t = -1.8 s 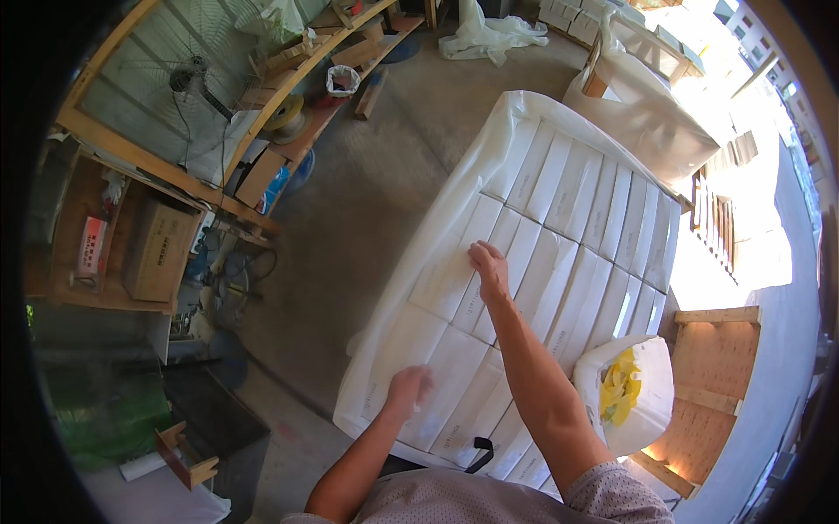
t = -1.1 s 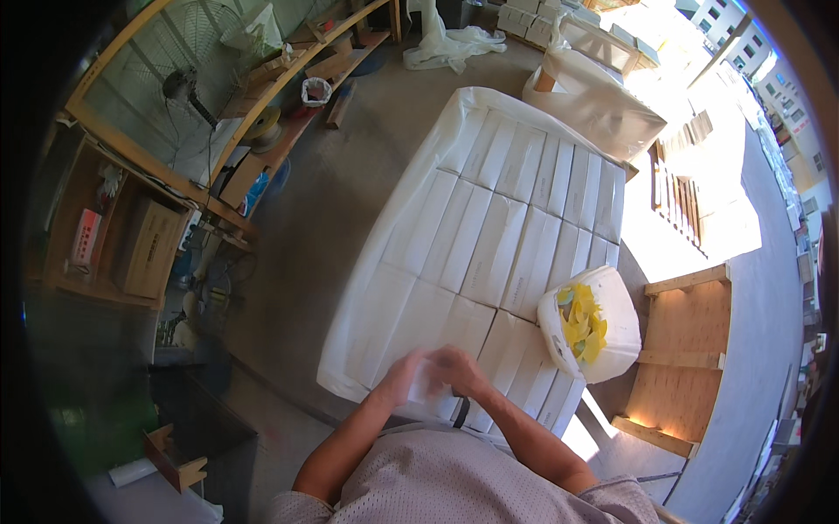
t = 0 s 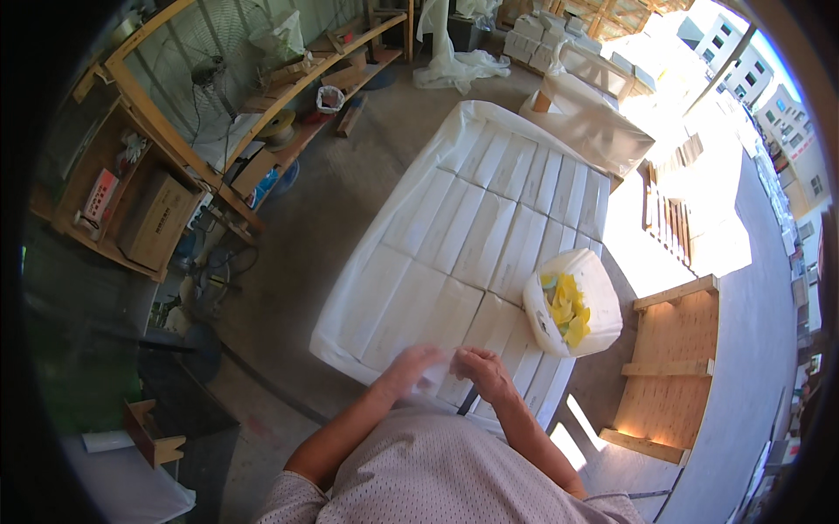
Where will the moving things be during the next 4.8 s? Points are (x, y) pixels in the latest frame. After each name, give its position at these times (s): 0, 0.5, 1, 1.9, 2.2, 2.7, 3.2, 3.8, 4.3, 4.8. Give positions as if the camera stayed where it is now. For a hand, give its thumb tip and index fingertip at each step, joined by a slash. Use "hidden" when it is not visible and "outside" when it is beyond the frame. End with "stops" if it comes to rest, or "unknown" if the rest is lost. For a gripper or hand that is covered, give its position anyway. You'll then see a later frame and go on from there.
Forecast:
stack of white sticker labels: (434, 376) (438, 374) (441, 371) (448, 357) (447, 354) (450, 347) (461, 355) hidden hidden hidden
yellow backing paper strip: hidden hidden hidden hidden hidden hidden (470, 359) (504, 328) (546, 304) (520, 245)
white sticker label: hidden hidden hidden hidden hidden hidden hidden (538, 335) (567, 342) (478, 336)
left hand: (442, 353)/(444, 356) (445, 355)/(446, 358) (444, 353)/(446, 357) (454, 354)/(449, 354) (451, 345)/(452, 349) (452, 343)/(450, 345) (469, 346)/(471, 343) (496, 320)/(495, 326) (556, 296)/(550, 294) (483, 317)/(487, 323)
right hand: (463, 351)/(453, 359) (460, 355)/(455, 360) (460, 352)/(454, 357) (456, 357)/(461, 354) (461, 349)/(460, 349) (462, 345)/(462, 344) (477, 346)/(473, 349) (554, 339)/(548, 343) (580, 343)/(575, 344) (492, 329)/(494, 328)

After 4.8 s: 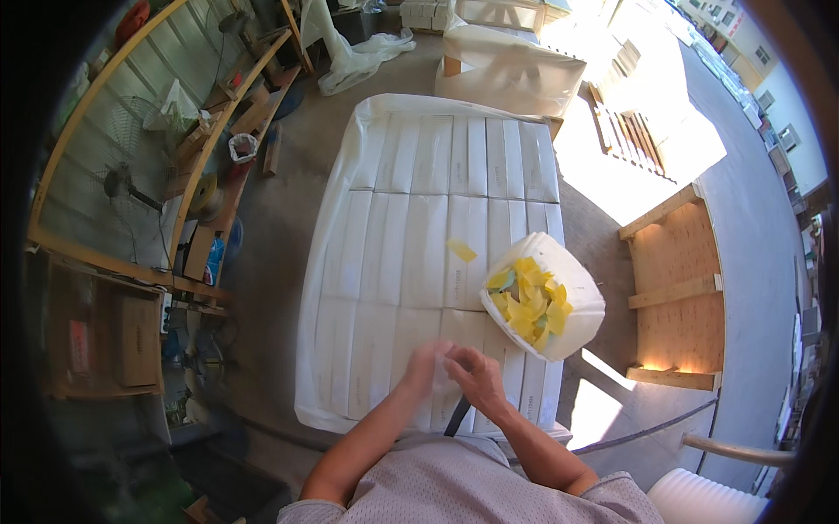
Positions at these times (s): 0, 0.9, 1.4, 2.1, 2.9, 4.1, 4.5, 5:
stack of white sticker labels: hidden hidden hidden hidden hidden hidden (406, 419) (446, 446)
white sticker label: (443, 368) (433, 334) (402, 294) (399, 284) (401, 289) hidden hidden hidden
left hand: (444, 343)/(452, 346) (421, 350)/(423, 357) (387, 320)/(388, 322) (388, 316)/(385, 308) (399, 312)/(392, 295) (406, 328)/(399, 324) (406, 389)/(419, 399) (448, 414)/(461, 426)
right hand: (451, 362)/(455, 359) (442, 322)/(446, 321) (407, 279)/(413, 279) (403, 270)/(406, 271) (402, 273)/(406, 272) (448, 345)/(449, 343) (519, 375)/(514, 377) (456, 444)/(454, 427)

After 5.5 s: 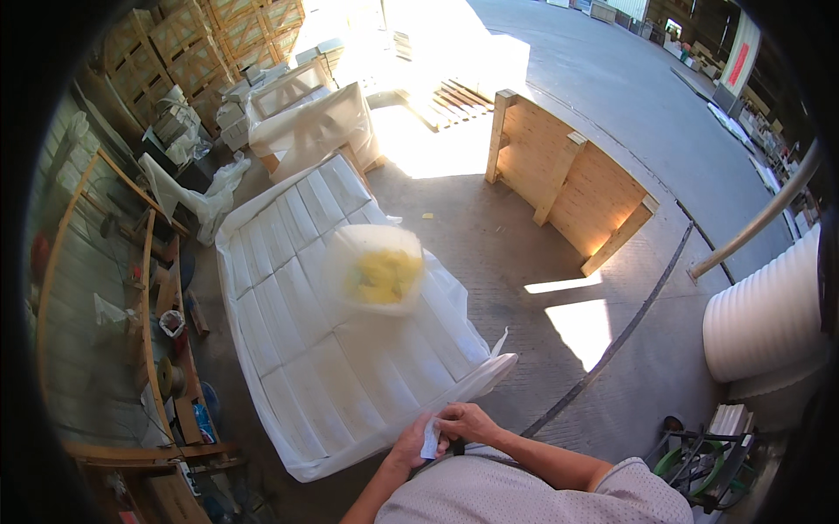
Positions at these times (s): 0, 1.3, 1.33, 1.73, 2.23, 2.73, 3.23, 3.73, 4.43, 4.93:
stack of white sticker labels: (430, 439) (560, 342) (559, 339) (529, 263) (491, 214) (476, 218) (462, 219) (465, 214) (458, 213) (461, 220)
yellow backing paper strip: (427, 216) (427, 216) (427, 216) (427, 216) (427, 216) (427, 216) (427, 216) (427, 216) (481, 198) (474, 205)
left hand: (428, 410)/(447, 423) (558, 322)/(565, 329) (556, 318)/(562, 325) (521, 245)/(530, 250) (482, 203)/(490, 207) (466, 214)/(474, 214) (457, 220)/(464, 217) (461, 215)/(466, 212) (457, 214)/(462, 214) (457, 220)/(464, 219)
right hand: (439, 425)/(439, 421) (586, 307)/(584, 311) (581, 304)/(579, 308) (558, 246)/(558, 252) (529, 201)/(530, 204) (475, 193)/(474, 194) (440, 227)/(436, 224) (441, 223)/(438, 219) (486, 206)/(489, 200) (479, 209)/(482, 212)

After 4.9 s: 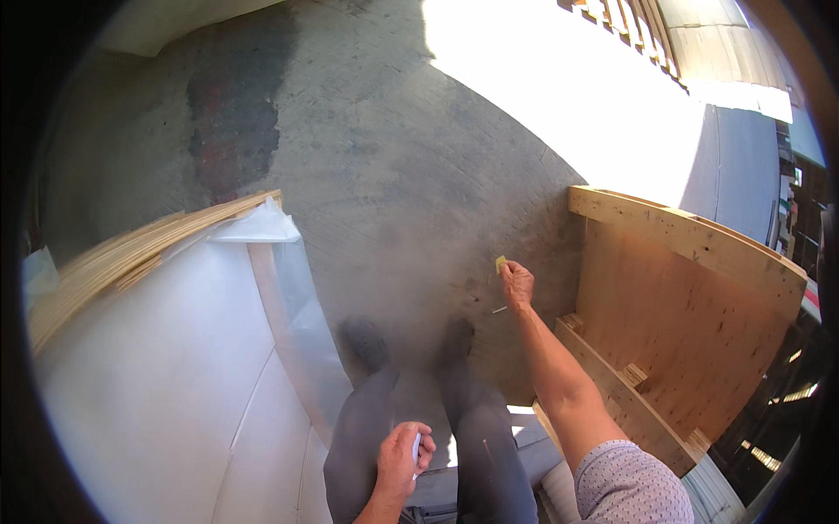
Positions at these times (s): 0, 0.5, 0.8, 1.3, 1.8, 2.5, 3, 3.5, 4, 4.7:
stack of white sticker labels: (416, 449) (418, 518) hidden hidden hidden hidden hidden outside outside hidden
yellow backing paper strip: (501, 265) outside hidden hidden hidden hidden hidden hidden hidden hidden
left hand: (413, 426)/(427, 432) (400, 506)/(418, 505) outside outside outside outside unknown
right hand: (504, 264)/(503, 263) (388, 520)/(381, 505) unknown

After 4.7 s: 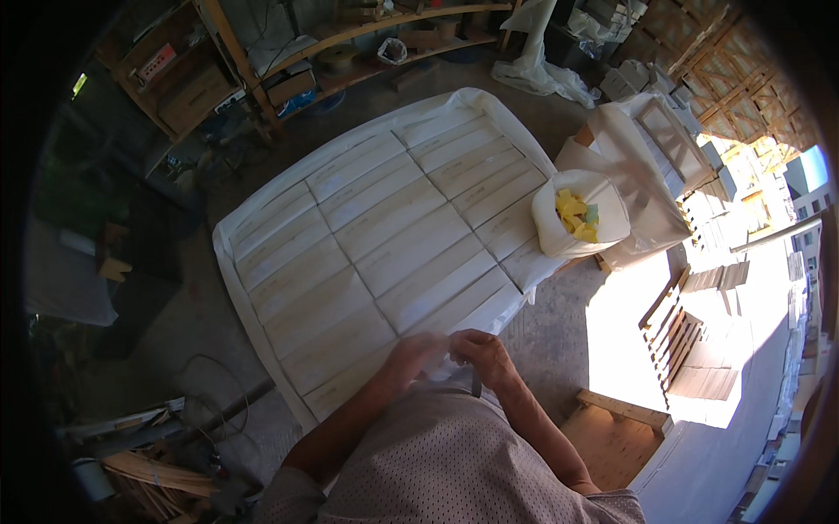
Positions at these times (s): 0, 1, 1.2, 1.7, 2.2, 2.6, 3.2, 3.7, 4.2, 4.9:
yellow backing paper strip: hidden hidden hidden hidden hidden hidden hidden (454, 335) (510, 262) hidden
white sticker label: hidden hidden hidden hidden hidden hidden hidden hidden (518, 316) (490, 330)
left hand: (441, 341)/(446, 347) (437, 332)/(440, 337) (436, 333)/(438, 338) (443, 337)/(432, 340) (431, 330)/(436, 333) (433, 331)/(436, 333) (436, 329)/(444, 328) (441, 325)/(444, 330) (498, 257)/(496, 260) (529, 242)/(513, 244)
right hand: (458, 342)/(453, 348) (452, 333)/(445, 337) (451, 332)/(445, 335) (444, 335)/(448, 334) (449, 330)/(447, 329) (445, 332)/(447, 326) (450, 330)/(448, 333) (456, 326)/(456, 328) (523, 316)/(518, 318) (503, 324)/(503, 326)

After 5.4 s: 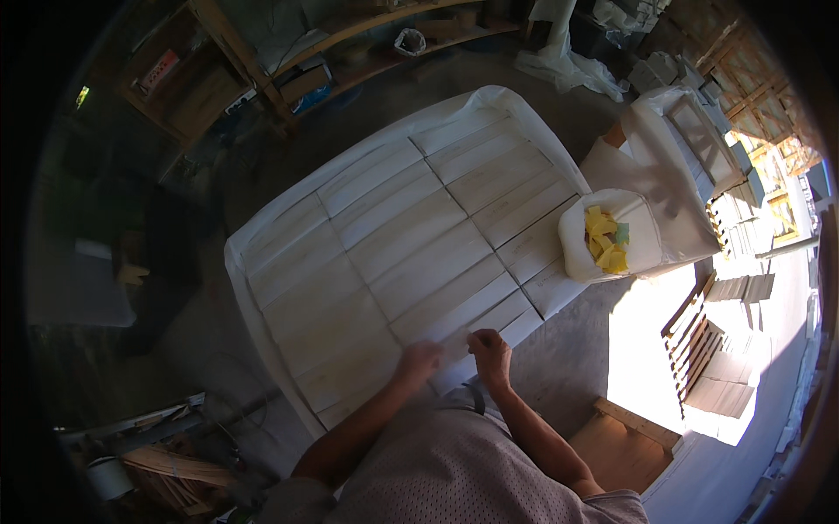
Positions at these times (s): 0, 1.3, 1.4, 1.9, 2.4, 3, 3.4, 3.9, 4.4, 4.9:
stack of white sticker labels: hidden hidden hidden hidden hidden (419, 363) (437, 375) stops
white sticker label: (455, 347) (415, 307) (415, 307) (420, 304) (410, 298) hidden hidden hidden hidden hidden
left hand: (440, 348)/(439, 354) (400, 306)/(397, 312) (400, 306)/(396, 311) (402, 305)/(393, 311) (393, 305)/(388, 312) (412, 327)/(432, 344) (421, 335)/(446, 353) (438, 350)/(441, 358) stops
right hand: (473, 337)/(475, 338) (423, 295)/(431, 295) (423, 294)/(431, 296) (427, 295)/(440, 295) (424, 280)/(422, 276) (420, 350)/(420, 338) (440, 349)/(438, 350) (451, 349)/(446, 349) (458, 352)/(450, 353) (459, 362)/(452, 361)

